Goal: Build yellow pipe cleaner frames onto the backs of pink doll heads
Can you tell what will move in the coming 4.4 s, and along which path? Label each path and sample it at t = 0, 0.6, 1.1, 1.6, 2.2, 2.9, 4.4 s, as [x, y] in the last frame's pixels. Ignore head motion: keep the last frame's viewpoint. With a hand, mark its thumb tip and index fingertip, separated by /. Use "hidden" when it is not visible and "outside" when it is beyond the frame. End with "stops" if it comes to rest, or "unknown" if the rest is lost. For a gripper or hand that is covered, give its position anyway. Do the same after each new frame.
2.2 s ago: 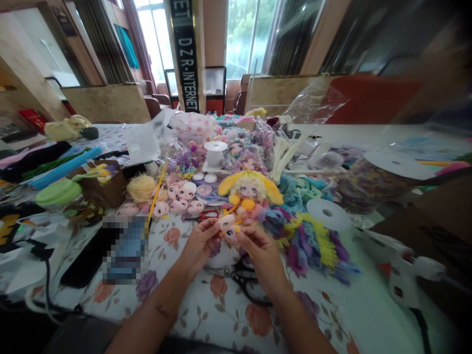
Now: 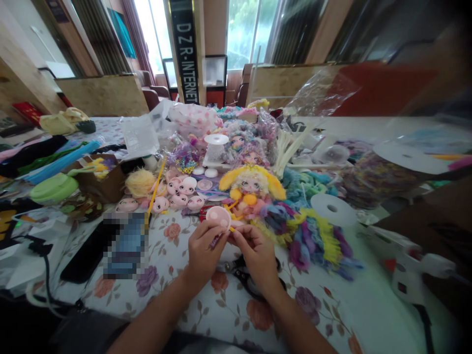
pink doll head: [218, 218] [219, 220] [218, 217] [217, 220] [220, 218] [222, 220] [193, 203]
short yellow pipe cleaner: [230, 228] [231, 229] [229, 227] [230, 230] [226, 226] [227, 228] [201, 206]
left hand: [227, 233]/[229, 229] [229, 237]/[234, 233] [225, 231]/[229, 228] [226, 234]/[229, 231] [227, 233]/[231, 232] [228, 236]/[233, 233] [200, 210]/[197, 206]
right hand: [234, 230]/[234, 234] [234, 231]/[234, 236] [233, 232]/[232, 234] [234, 232]/[235, 236] [234, 232]/[233, 233] [235, 231]/[234, 235] [249, 255]/[246, 252]

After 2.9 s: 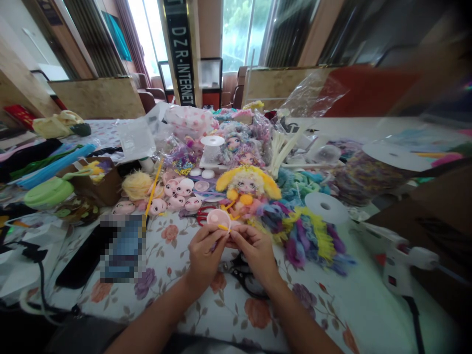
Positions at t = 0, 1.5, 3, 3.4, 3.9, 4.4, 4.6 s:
pink doll head: [218, 220] [190, 204] [188, 207] [190, 207] [190, 208] [188, 213] [179, 222]
short yellow pipe cleaner: [223, 228] [198, 207] [198, 207] [200, 207] [200, 209] [200, 215] [191, 226]
black-handled scissors: [244, 273] [244, 272] [228, 259] [227, 258] [226, 257] [223, 261] [215, 271]
left hand: [225, 235]/[229, 233] [197, 210]/[194, 207] [197, 213]/[183, 206] [198, 214]/[190, 207] [198, 215]/[191, 208] [196, 223]/[194, 217] [187, 235]/[190, 225]
right hand: [232, 231]/[230, 235] [246, 254]/[243, 252] [226, 255]/[223, 277] [223, 252]/[222, 277] [220, 251]/[220, 270] [220, 252]/[217, 281] [213, 250]/[210, 285]

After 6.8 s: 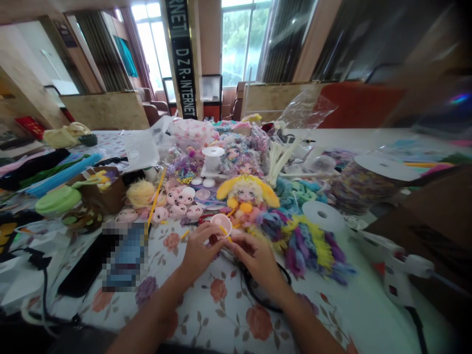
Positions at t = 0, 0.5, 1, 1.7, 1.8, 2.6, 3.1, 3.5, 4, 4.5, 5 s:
pink doll head: [221, 225] [225, 230] [227, 229] [222, 231] [223, 231] [232, 236] [233, 239] [236, 235] [229, 245] [225, 247] [222, 248]
short yellow pipe cleaner: [224, 232] [230, 237] [231, 235] [229, 237] [229, 236] [223, 220] [224, 220] [230, 219] [239, 234] [235, 240] [235, 246]
left hand: [225, 238]/[224, 237] [230, 244]/[235, 244] [229, 241]/[232, 238] [226, 239]/[230, 239] [228, 240]/[232, 241] [228, 228]/[225, 226] [229, 225]/[225, 229] [232, 227]/[233, 230] [237, 242]/[234, 241] [233, 244]/[229, 245] [230, 249]/[228, 247]
right hand: [230, 243]/[228, 245] [236, 244]/[232, 247] [237, 243]/[234, 248] [237, 243]/[233, 242] [237, 241]/[232, 241] [235, 238]/[241, 243] [238, 239]/[239, 241] [241, 240]/[240, 239] [245, 238]/[241, 226] [242, 241]/[237, 233] [238, 247]/[231, 246]

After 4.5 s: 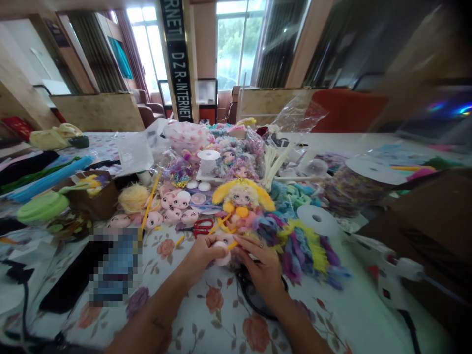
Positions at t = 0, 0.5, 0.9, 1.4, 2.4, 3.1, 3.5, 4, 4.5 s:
pink doll head: [221, 253] [218, 254] [218, 253] [221, 253] [224, 235] [218, 233] stops
left hand: [229, 250]/[225, 250] [227, 255]/[224, 252] [226, 254]/[225, 252] [226, 253]/[224, 253] [226, 242]/[232, 234] [219, 231]/[223, 237] [223, 234]/[224, 238] [223, 236]/[224, 237] [226, 242]/[227, 237]
right hand: [238, 247]/[233, 238] [234, 252]/[227, 251] [236, 251]/[226, 250] [234, 250]/[229, 247] [234, 240]/[230, 239] [228, 244]/[226, 246] [232, 244]/[231, 248] [233, 245]/[235, 252] [231, 241]/[230, 240]

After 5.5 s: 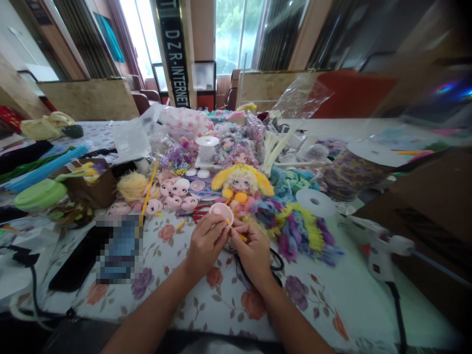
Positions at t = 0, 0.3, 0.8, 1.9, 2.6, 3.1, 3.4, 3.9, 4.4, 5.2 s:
pink doll head: [221, 214] [223, 212] [221, 211] [223, 212] [224, 216] [224, 221] [223, 222] [222, 224] [219, 221] [211, 213]
short yellow pipe cleaner: [235, 230] [236, 228] [233, 223] [235, 225] [240, 228] [238, 228] [233, 228] [222, 241] [221, 233] [219, 221]
left hand: [226, 229]/[231, 224] [226, 228]/[233, 223] [226, 223]/[228, 222] [227, 226]/[231, 220] [229, 228]/[235, 228] [226, 227]/[230, 231] [224, 227]/[226, 230] [219, 230]/[225, 233] [217, 227]/[222, 233] [216, 220]/[219, 224]
right hand: [233, 229]/[234, 235] [232, 229]/[235, 234] [232, 223]/[232, 226] [234, 225]/[231, 227] [235, 226]/[232, 228] [233, 229]/[232, 230] [230, 230]/[227, 230] [229, 242]/[221, 235] [227, 234]/[222, 228] [226, 225]/[222, 218]

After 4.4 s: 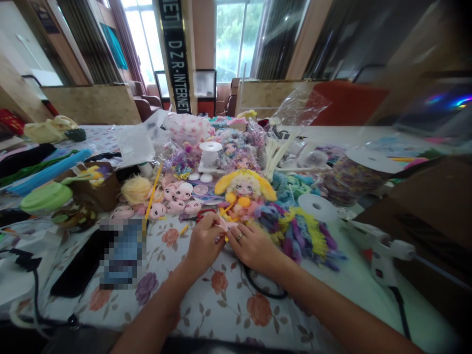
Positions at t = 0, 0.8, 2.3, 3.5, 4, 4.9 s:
pink doll head: [224, 225] [216, 217] stops
short yellow pipe cleaner: [226, 238] [224, 226] hidden hidden [226, 230] [227, 231]
right hand: [233, 239]/[227, 233] [231, 230]/[227, 222] [229, 234]/[227, 232] [229, 235]/[228, 240] [232, 232]/[233, 243] [231, 227]/[229, 239]

